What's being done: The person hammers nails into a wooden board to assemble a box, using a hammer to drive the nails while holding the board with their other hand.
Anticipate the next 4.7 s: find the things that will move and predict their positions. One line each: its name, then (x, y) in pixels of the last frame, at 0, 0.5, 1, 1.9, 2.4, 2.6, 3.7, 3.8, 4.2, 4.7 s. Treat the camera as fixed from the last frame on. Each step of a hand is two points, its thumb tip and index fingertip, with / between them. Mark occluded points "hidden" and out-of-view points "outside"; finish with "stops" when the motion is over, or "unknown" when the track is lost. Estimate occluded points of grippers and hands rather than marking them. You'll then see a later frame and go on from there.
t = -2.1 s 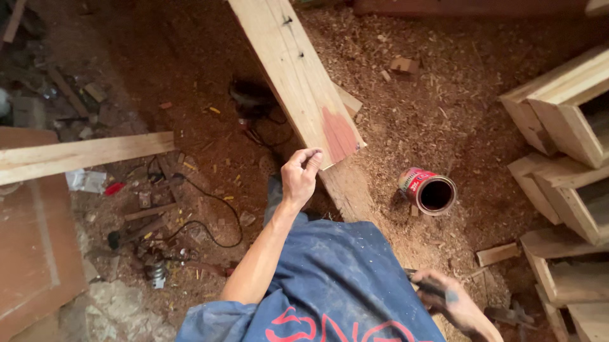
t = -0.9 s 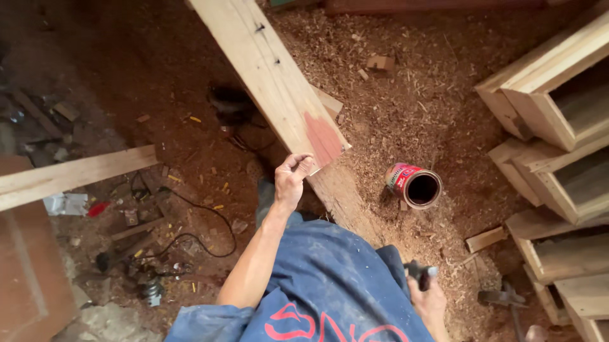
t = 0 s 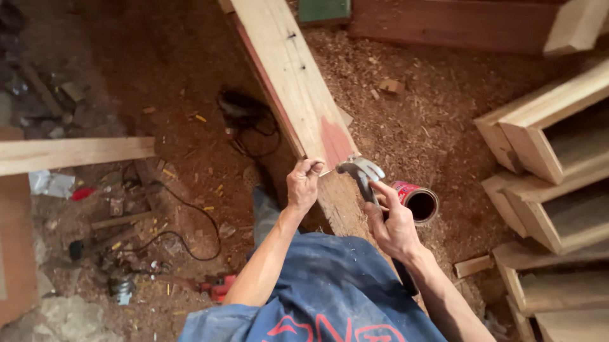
long wooden box frame with a red patch: (287, 74) (289, 80) (286, 74) (284, 72) (289, 86) (291, 87) (290, 85) (292, 87) stops
claw hammer: (381, 211) (365, 203) (379, 200) (394, 197) (398, 194) (403, 200) (387, 203) (388, 210) (391, 223) (383, 215)
left hand: (322, 164)/(321, 161) (327, 169)/(327, 166) (322, 169)/(322, 160) (334, 173)/(316, 158) (334, 173)/(322, 161) (334, 172)/(326, 160) (342, 173)/(331, 160) (342, 176)/(323, 152) (349, 176)/(332, 157) (348, 178)/(331, 163)
right hand: (366, 206)/(373, 183) (355, 203)/(362, 186) (369, 203)/(375, 183) (391, 173)/(389, 162) (392, 170)/(389, 158) (398, 179)/(401, 165) (382, 200)/(388, 179) (381, 203)/(385, 183) (385, 214)/(391, 193) (371, 213)/(376, 189)

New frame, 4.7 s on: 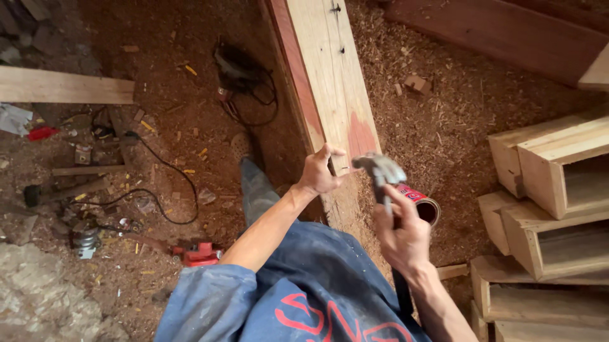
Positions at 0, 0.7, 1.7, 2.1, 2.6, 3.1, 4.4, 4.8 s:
claw hammer: (390, 214) (394, 210) (412, 205) (398, 218) (393, 216) (382, 212) (388, 213) (381, 218)
left hand: (353, 170)/(340, 151) (348, 167)/(338, 152) (347, 164)/(339, 158) (353, 166)/(336, 137) (349, 162)/(338, 150) (354, 168)/(340, 151) (348, 167)/(339, 157) (345, 157)/(338, 158)
right hand: (378, 210)/(389, 187) (387, 206)/(397, 187) (407, 206)/(421, 192) (392, 212)/(403, 196) (389, 213)/(401, 197) (374, 211)/(386, 192) (382, 204)/(393, 184) (372, 208)/(376, 193)

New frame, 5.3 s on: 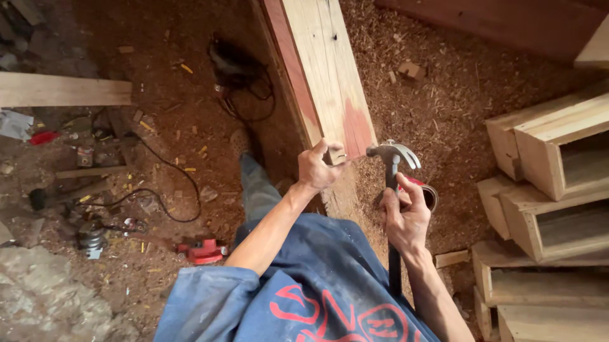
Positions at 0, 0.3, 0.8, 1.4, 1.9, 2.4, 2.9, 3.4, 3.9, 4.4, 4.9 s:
claw hammer: (393, 201) (395, 170) (374, 159) (376, 155) (390, 193) (378, 198) (414, 193) (431, 191) (374, 202) (382, 201) (406, 194)
left hand: (349, 158)/(337, 146) (347, 156)/(339, 145) (349, 161)/(335, 133) (345, 154)/(330, 129) (350, 151)/(340, 145) (346, 154)/(339, 141) (346, 154)/(328, 137) (345, 156)/(328, 137) (347, 158)/(342, 141) (346, 159)/(332, 139) (343, 159)/(339, 147)
right hand: (387, 193)/(397, 176) (381, 152)/(391, 135) (365, 140)/(364, 143) (362, 139)/(362, 138) (385, 189)/(396, 164) (373, 196)/(385, 173) (407, 202)/(426, 182) (423, 204)/(448, 186) (367, 203)/(376, 183) (376, 201)/(386, 184) (405, 200)/(422, 181)

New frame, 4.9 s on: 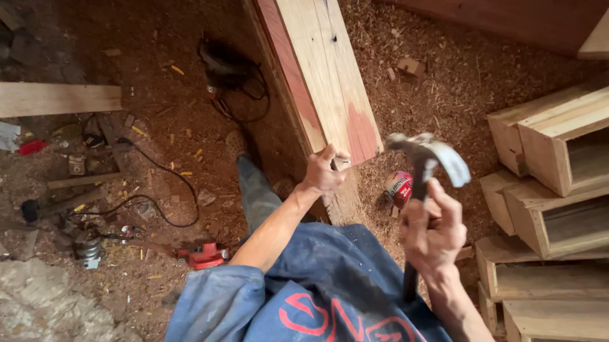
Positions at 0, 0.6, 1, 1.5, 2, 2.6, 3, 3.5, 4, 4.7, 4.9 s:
long wooden box frame with a red patch: (316, 57) (318, 56) (318, 58) (313, 55) (315, 54) (312, 47) (307, 46) (319, 39) (307, 23) (350, 13) (340, 31)
claw hammer: (419, 199) (443, 204) (410, 208) (410, 204) (462, 204) (391, 193) (386, 193) (388, 205) (400, 201) (400, 212) (386, 214)
left hand: (351, 161)/(346, 150) (349, 161)/(344, 153) (349, 164)/(341, 159) (349, 163)/(341, 152) (342, 159)/(339, 135) (342, 155)/(335, 131) (345, 156)/(332, 134) (339, 158)/(325, 134) (325, 161)/(305, 135) (329, 154)/(334, 122) (325, 152)/(345, 130)
right hand: (417, 205)/(435, 186) (421, 216)/(437, 197) (404, 212)/(418, 195) (401, 217)/(412, 202) (389, 200)/(398, 194) (375, 194)/(386, 178) (370, 200)/(378, 185) (380, 193)/(385, 173) (406, 177)/(398, 162) (405, 188)/(404, 173) (384, 199)/(385, 184)

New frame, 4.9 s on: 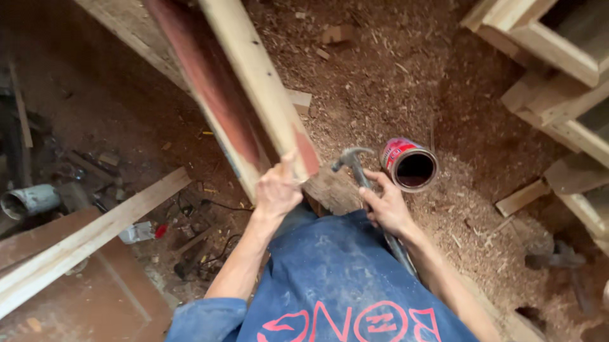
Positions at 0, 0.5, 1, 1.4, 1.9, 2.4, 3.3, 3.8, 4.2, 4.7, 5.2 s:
long wooden box frame with a red patch: (233, 81) (243, 82) (240, 101) (245, 100) (243, 103) (237, 105) (241, 95) (246, 94) (240, 94) stops
claw hammer: (373, 201) (365, 197) (346, 188) (338, 191) (299, 211) (333, 207) (378, 191) (381, 198) (383, 203) (386, 209) (383, 193)
small wooden block: (298, 101) (298, 101) (298, 101) (298, 101) (298, 101) (298, 101) (298, 101) (305, 91) (304, 95) (312, 148) (312, 144)
left hand: (289, 176)/(292, 148) (290, 177)/(290, 173) (311, 179)/(309, 175) (308, 176)/(304, 175) (303, 177)/(303, 176) (305, 177)/(303, 176) (310, 197)/(304, 186) (303, 196)/(299, 183) (299, 189)/(295, 180) (299, 186)/(295, 179) (302, 181)/(296, 179)
right hand: (360, 190)/(361, 172) (362, 189)/(369, 170) (358, 177)/(360, 173) (362, 184)/(364, 168) (342, 203)/(336, 187) (348, 199)/(346, 181) (385, 184)/(392, 175) (316, 106)/(326, 90) (319, 114)/(328, 90) (336, 148)/(326, 131) (383, 200)/(388, 181)

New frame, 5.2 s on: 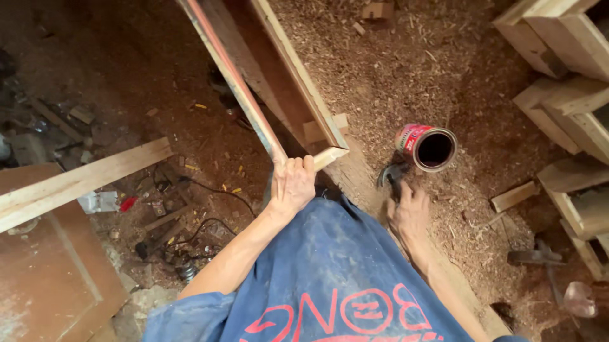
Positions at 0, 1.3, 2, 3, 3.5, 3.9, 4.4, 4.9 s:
long wooden box frame with a red patch: (262, 66) (262, 64) (230, 56) (224, 68) (229, 71) (247, 84) (205, 99) (197, 73)
claw hammer: (400, 195) (375, 196) (377, 206) (324, 192) (374, 210) (391, 209) (414, 207) (414, 207)
left hand: (314, 169)/(308, 166) (304, 172)/(305, 170) (318, 166)/(307, 154) (318, 159)/(320, 154) (318, 162)/(318, 157) (320, 178)/(323, 164) (214, 115)/(219, 103) (203, 84)/(203, 68)
right hand: (389, 199)/(398, 182) (367, 193)/(369, 172) (369, 203)/(374, 189) (337, 197)/(336, 181) (375, 210)/(376, 193) (340, 185)/(367, 160) (310, 173)/(338, 153) (458, 184)/(456, 179)

